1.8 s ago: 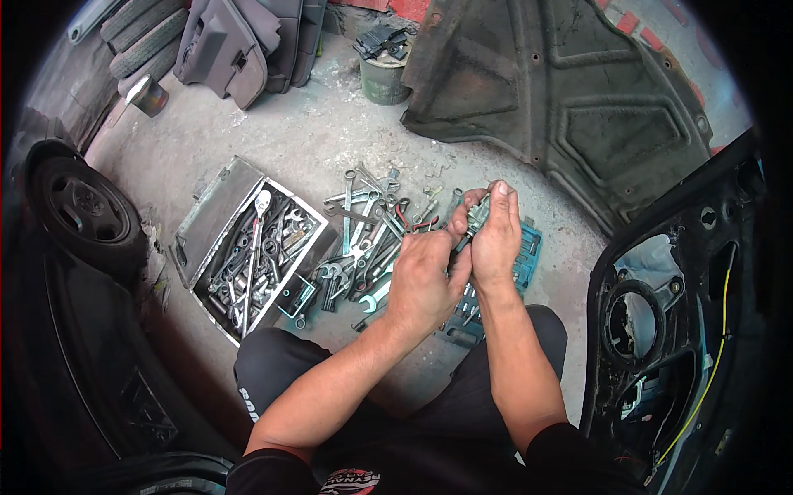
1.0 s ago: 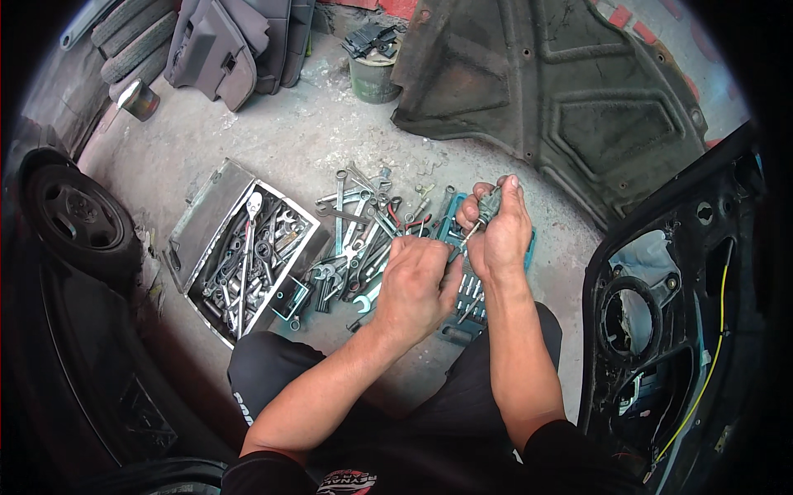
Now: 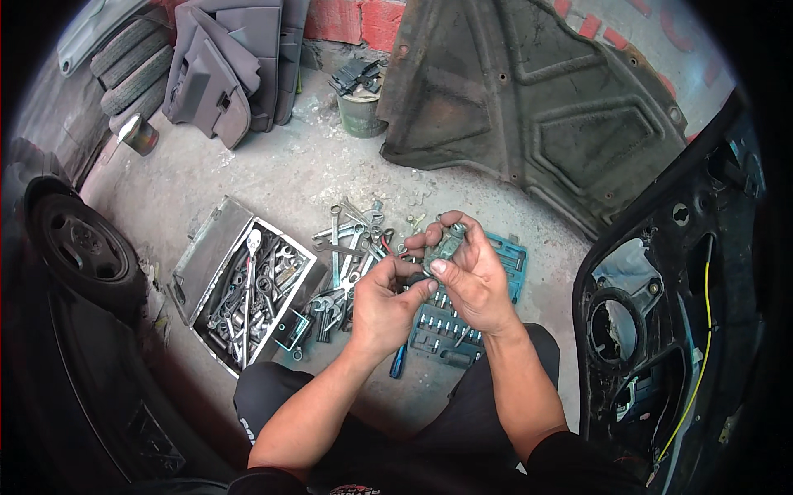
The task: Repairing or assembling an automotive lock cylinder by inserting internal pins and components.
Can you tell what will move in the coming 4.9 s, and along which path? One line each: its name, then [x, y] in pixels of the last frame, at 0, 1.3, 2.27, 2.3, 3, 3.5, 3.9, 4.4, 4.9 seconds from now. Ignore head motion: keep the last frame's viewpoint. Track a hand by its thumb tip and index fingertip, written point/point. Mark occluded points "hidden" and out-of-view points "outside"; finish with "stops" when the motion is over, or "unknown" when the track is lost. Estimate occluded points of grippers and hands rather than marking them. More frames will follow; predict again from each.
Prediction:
metal lock cylinder: [445, 249] [434, 234] [432, 239] [433, 239] [461, 227] [448, 231] [444, 229] [445, 234] [437, 232]
car key with black head: [414, 280] [415, 268] [409, 277] [409, 277] [418, 274] [415, 268] [428, 261] [412, 265] [409, 260]
left hand: [435, 284]/[427, 277] [416, 265]/[419, 265] [417, 270]/[404, 270] [417, 271]/[404, 271] [425, 274]/[417, 268] [430, 271]/[419, 268] [426, 271]/[418, 268] [419, 276]/[415, 269] [410, 272]/[409, 263]
right hand: [434, 267]/[438, 218] [445, 241]/[430, 210] [421, 268]/[421, 224] [423, 266]/[422, 224] [454, 253]/[448, 219] [438, 256]/[437, 225] [439, 257]/[431, 231] [432, 257]/[431, 232] [447, 251]/[434, 230]

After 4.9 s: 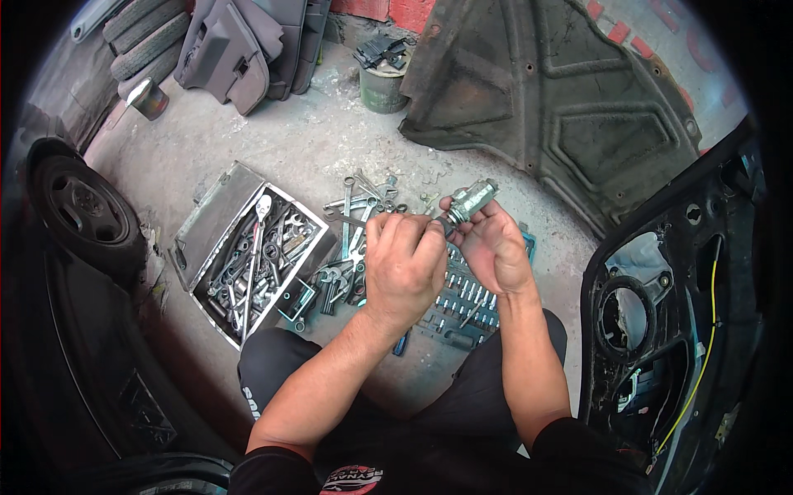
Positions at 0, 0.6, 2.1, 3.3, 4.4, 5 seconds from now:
metal lock cylinder: [471, 202] [472, 210] [469, 210] [515, 181] [503, 190] [531, 183]
car key with black head: [440, 226] [441, 246] [439, 246] [444, 253] hidden [508, 189]
left hand: [439, 240]/[441, 229] [452, 241]/[445, 233] [451, 245]/[441, 241] [444, 252]/[436, 250] [453, 212]/[440, 200] [520, 197]/[518, 173]
right hand: [480, 221]/[466, 200] [489, 212]/[460, 201] [461, 241]/[451, 202] [503, 207]/[494, 177] [521, 181]/[493, 180] [557, 177]/[534, 178]

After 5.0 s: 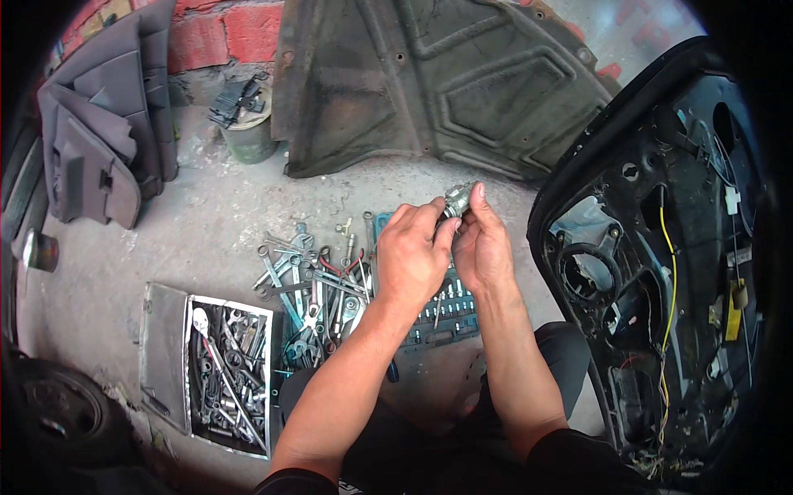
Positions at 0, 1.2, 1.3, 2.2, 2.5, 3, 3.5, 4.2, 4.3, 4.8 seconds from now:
metal lock cylinder: [457, 200] [405, 235] [402, 235] [394, 235] [391, 235] [392, 237] [394, 229] [390, 234] [387, 235] [386, 242]
car key with black head: [440, 222] [397, 249] [392, 248] [378, 247] [372, 246] [374, 247] [365, 247] [371, 255] stops
left hand: [454, 224]/[443, 201] [403, 248]/[399, 237] [400, 247]/[394, 238] [391, 248]/[379, 234] [389, 245]/[375, 234] [384, 243]/[375, 236] [377, 246]/[376, 237] [379, 251]/[382, 265] [377, 252]/[380, 267] [369, 248]/[381, 266]
right hand: [481, 185]/[457, 193] [415, 209]/[408, 223] [414, 207]/[407, 223] [407, 213]/[394, 227] [404, 209]/[389, 229] [409, 208]/[390, 233] [399, 224]/[388, 218] [408, 222]/[386, 222] [404, 224]/[382, 226] [397, 227]/[379, 236]

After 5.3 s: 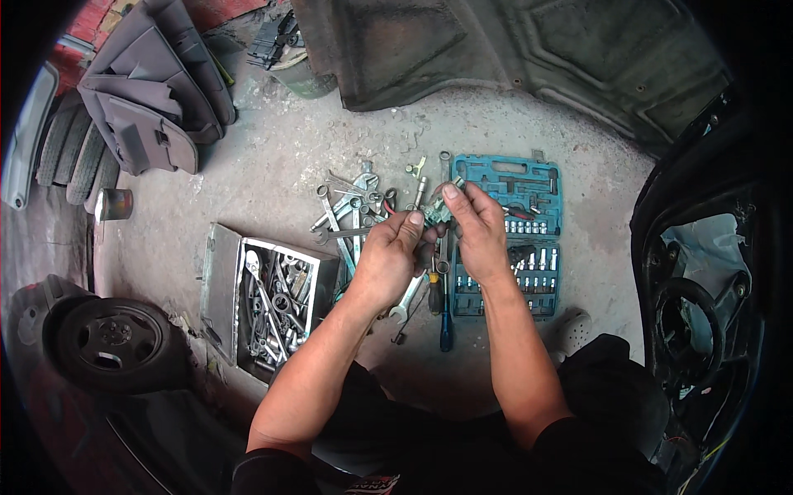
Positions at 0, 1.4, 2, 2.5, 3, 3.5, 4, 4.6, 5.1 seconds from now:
metal lock cylinder: [442, 205] [587, 198] [558, 189] [543, 185] [530, 194] [505, 199] [475, 208] [457, 215] [449, 208]
car key with black head: [418, 224] hidden [494, 235] [488, 264] [479, 267] [457, 250] [438, 247] [440, 265] [426, 240]
left hand: [419, 212]/[432, 236] [488, 262]/[478, 255] [495, 250]/[497, 218] [492, 277]/[477, 265] [476, 265]/[467, 255] [452, 259]/[449, 255] [444, 247]/[435, 239] [446, 261]/[450, 266] [447, 248]/[417, 239]
right hand: [448, 186]/[441, 204] [596, 182]/[586, 182] [579, 166]/[560, 168] [569, 160]/[544, 167] [560, 167]/[537, 174] [536, 168]/[507, 179] [507, 170]/[475, 191] [516, 174]/[452, 176] [482, 158]/[451, 177]

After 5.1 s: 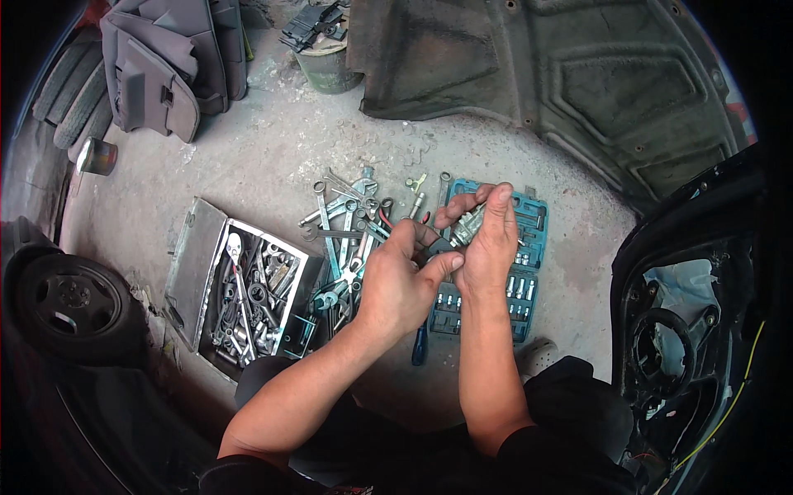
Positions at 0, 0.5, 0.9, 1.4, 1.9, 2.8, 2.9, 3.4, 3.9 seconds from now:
metal lock cylinder: [470, 224] [474, 221] [479, 223] [457, 226] [453, 215] [461, 225] [451, 227] [457, 252] [475, 238]
car key with black head: [439, 250] [448, 250] [450, 259] [433, 252] [436, 240] [408, 238] [403, 234] [420, 245] [439, 258]
left hand: [458, 261]/[429, 248] [450, 262]/[445, 231] [445, 241]/[456, 266] [446, 253]/[433, 260] [433, 249]/[427, 234] [430, 248]/[426, 235] [422, 241]/[422, 225] [415, 250]/[430, 253] [446, 261]/[449, 271]
right hand: [511, 185]/[475, 196] [522, 186]/[485, 192] [515, 188]/[486, 196] [478, 192]/[463, 190] [473, 190]/[454, 183] [468, 243]/[448, 199] [457, 248]/[433, 205] [460, 281]/[427, 261] [520, 202]/[485, 214]

